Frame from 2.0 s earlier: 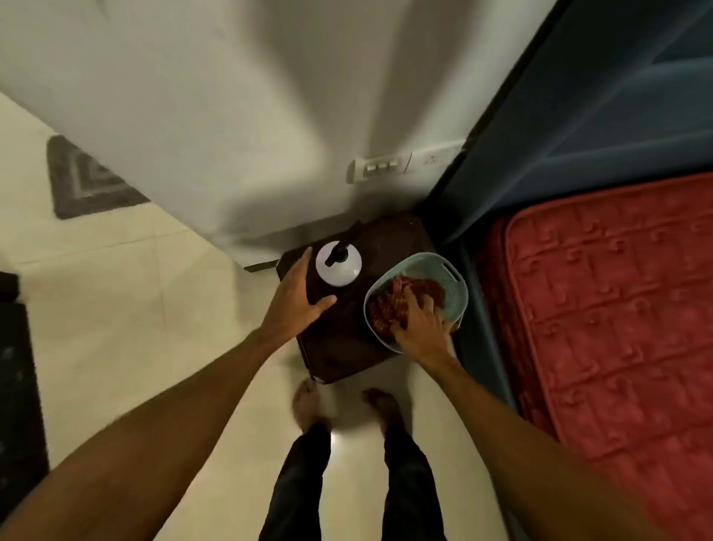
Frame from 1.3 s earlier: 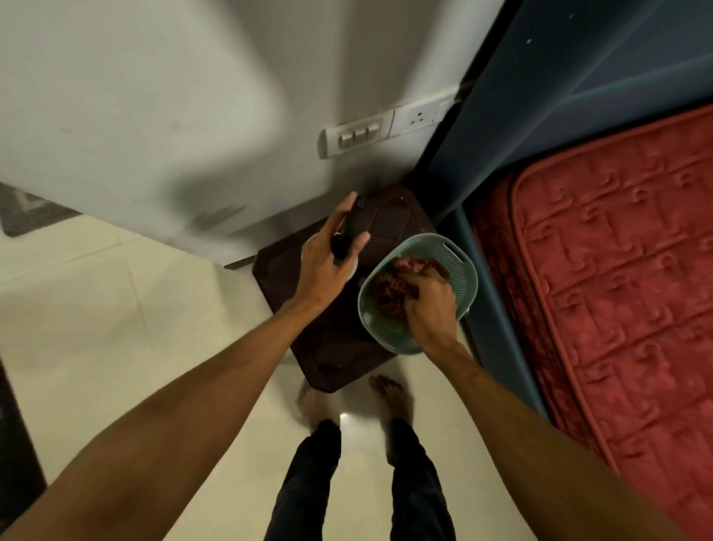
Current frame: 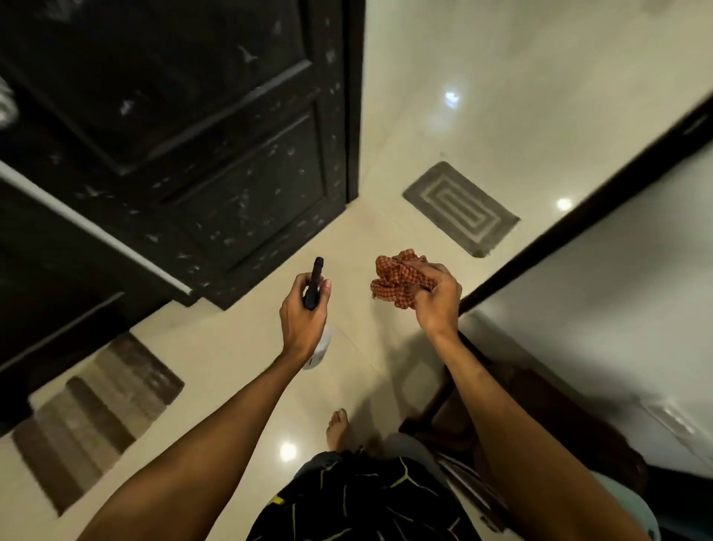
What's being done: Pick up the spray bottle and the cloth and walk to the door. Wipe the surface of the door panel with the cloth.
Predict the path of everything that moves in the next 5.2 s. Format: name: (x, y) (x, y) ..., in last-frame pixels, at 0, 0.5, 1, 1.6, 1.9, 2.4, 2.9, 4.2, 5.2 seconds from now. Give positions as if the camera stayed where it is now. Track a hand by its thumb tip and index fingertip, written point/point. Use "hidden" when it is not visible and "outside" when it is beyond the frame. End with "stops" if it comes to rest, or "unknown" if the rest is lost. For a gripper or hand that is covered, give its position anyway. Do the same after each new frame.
white spray bottle with black trigger: (314, 321) (261, 249) (270, 156) (259, 69) (259, 55) (209, 78) (158, 123) (79, 194) (67, 217)
red-orange checkered cloth: (400, 279) (326, 191) (309, 96) outside outside outside outside (89, 130) (82, 165)
left hand: (329, 283)/(322, 287) (265, 214)/(261, 212) (266, 119)/(263, 126) (252, 31)/(252, 45) (243, 21)/(241, 31) (188, 45)/(189, 57) (139, 90)/(142, 98) (64, 162)/(60, 165) (58, 185)/(54, 188)
right hand: (420, 293)/(408, 264) (346, 199)/(325, 174) (327, 99)/(309, 76) (293, 4)/outside outside outside (154, 5)/outside (105, 130)/(79, 111) (78, 135)/(89, 144)

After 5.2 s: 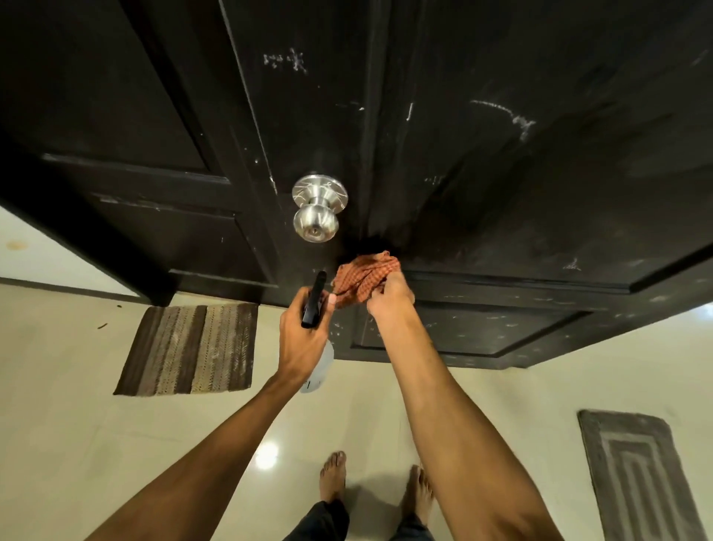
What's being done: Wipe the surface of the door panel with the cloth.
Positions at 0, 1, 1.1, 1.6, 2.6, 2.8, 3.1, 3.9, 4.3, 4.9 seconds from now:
white spray bottle with black trigger: (313, 344) (465, 350) (478, 350) (559, 362) (645, 356) (655, 365) (675, 368) (677, 354) (684, 370) (605, 375)
red-orange checkered cloth: (365, 277) (541, 279) (567, 281) (659, 254) (710, 274) (698, 308) (707, 308) outside outside (665, 282)
left hand: (335, 300)/(329, 297) (492, 301)/(482, 300) (506, 302)/(496, 300) (592, 320)/(577, 315) (677, 316)/(680, 313) (691, 323)/(680, 322) (712, 324)/(695, 323) (706, 313)/(693, 309) (712, 323)/(701, 320) (625, 327)/(611, 327)
right hand: (388, 257)/(388, 261) (556, 280)/(558, 271) (590, 283)/(590, 270) (662, 258)/(683, 251) (698, 281)/outside (696, 311)/outside (700, 312)/outside outside outside (649, 295)/(676, 271)

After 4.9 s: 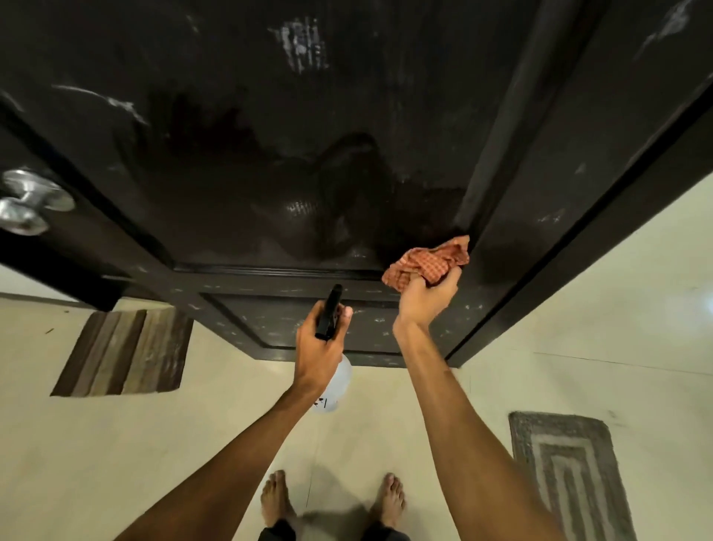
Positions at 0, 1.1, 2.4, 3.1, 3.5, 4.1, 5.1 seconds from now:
white spray bottle with black trigger: (328, 361) (120, 362) (106, 368) (165, 373) (192, 375) (177, 386) (147, 359)
red-orange checkered cloth: (427, 263) (220, 274) (136, 261) (177, 286) (183, 295) (189, 309) (128, 266)
left hand: (350, 311)/(347, 312) (139, 310)/(143, 313) (118, 321)/(113, 323) (162, 341)/(165, 340) (189, 348)/(191, 348) (176, 357)/(175, 359) (134, 334)/(143, 330)
right hand: (415, 278)/(434, 252) (220, 276)/(235, 248) (152, 264)/(147, 245) (177, 294)/(164, 283) (191, 305)/(178, 291) (192, 318)/(176, 306) (138, 276)/(118, 257)

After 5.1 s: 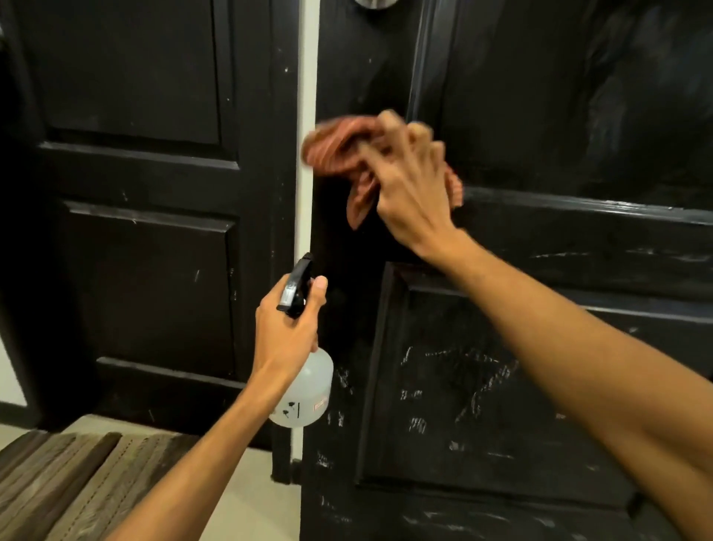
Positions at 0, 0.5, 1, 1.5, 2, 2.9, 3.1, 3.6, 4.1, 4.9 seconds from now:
white spray bottle with black trigger: (300, 357) (368, 385) (436, 387) (536, 397) (604, 389) (508, 355) (434, 348) (326, 369) (314, 452) outside
red-orange checkered cloth: (377, 163) (444, 275) (543, 262) (692, 295) (661, 270) (645, 243) (482, 249) (406, 201) (356, 361) (343, 405)
left hand: (319, 283)/(319, 294) (396, 309)/(391, 316) (462, 315)/(458, 324) (577, 323)/(561, 336) (649, 312)/(635, 318) (552, 273)/(538, 283) (463, 264)/(461, 269) (344, 287)/(341, 295) (326, 371)/(324, 369) (320, 483)/(317, 497)
right hand: (385, 178)/(369, 149) (449, 303)/(426, 270) (559, 292)/(555, 254) (682, 312)/(692, 274) (644, 304)/(644, 271) (645, 259)/(635, 225) (484, 260)/(466, 243) (402, 225)/(387, 205) (346, 376)/(331, 365) (342, 424)/(329, 409)

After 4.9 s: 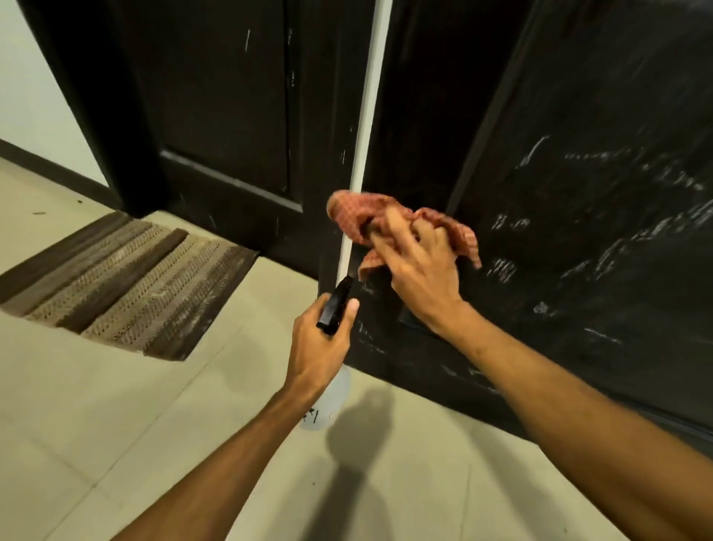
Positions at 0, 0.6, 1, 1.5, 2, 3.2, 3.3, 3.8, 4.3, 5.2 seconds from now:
white spray bottle with black trigger: (326, 371) (315, 418) (305, 423) (314, 423) (359, 447) (384, 443) (393, 444) (429, 452) (461, 462) (494, 477)
red-orange checkered cloth: (399, 229) (369, 292) (361, 358) (386, 353) (462, 404) (432, 386) (486, 420) (508, 443) (541, 452) (572, 473)
left hand: (355, 302)/(350, 316) (342, 356)/(333, 365) (331, 361)/(322, 366) (341, 364)/(331, 371) (396, 397)/(387, 405) (415, 398)/(413, 396) (427, 403)/(423, 407) (470, 415)/(460, 421) (510, 433)/(496, 432) (564, 466)/(532, 457)
right hand: (394, 251)/(380, 231) (363, 309)/(359, 290) (353, 375)/(343, 365) (388, 366)/(383, 354) (453, 407)/(437, 396) (443, 405)/(451, 381) (476, 438)/(502, 418) (500, 447)/(527, 443) (533, 457)/(564, 444) (585, 469)/(601, 465)

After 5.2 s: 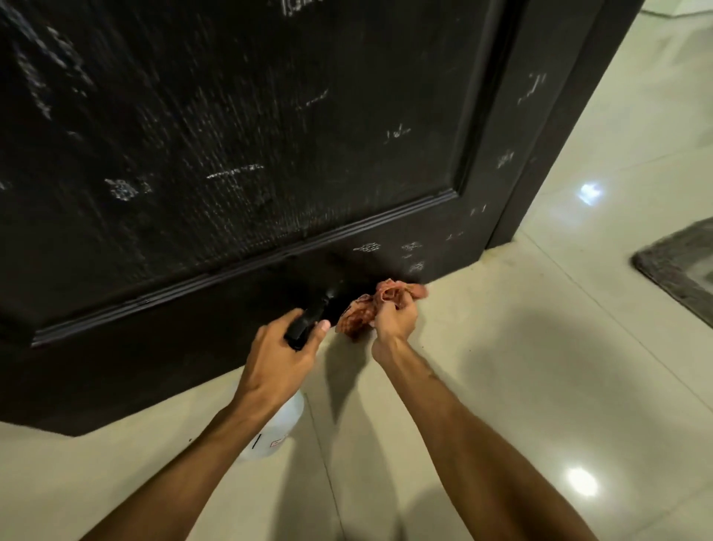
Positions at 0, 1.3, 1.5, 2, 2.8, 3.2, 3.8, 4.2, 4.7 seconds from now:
white spray bottle with black trigger: (278, 393) (361, 328) (382, 331) (401, 284) (420, 276) (430, 246) (445, 193) (457, 168) (460, 104)
red-orange checkered cloth: (379, 305) (433, 250) (438, 280) (487, 202) (515, 189) (510, 180) (544, 114) (564, 102) outside
left hand: (328, 319)/(316, 331) (412, 264)/(404, 273) (432, 260)/(424, 270) (450, 227)/(442, 237) (474, 211)/(465, 220) (493, 167)/(481, 184) (526, 101)/(515, 123) (534, 64)/(518, 93) outside/(534, 1)
right hand: (385, 293)/(395, 278) (429, 262)/(432, 235) (428, 277)/(437, 256) (468, 235)/(484, 209) (504, 213)/(517, 180) (500, 198)/(518, 169) (536, 138)/(565, 85) (560, 107)/(589, 60) (601, 13)/outside

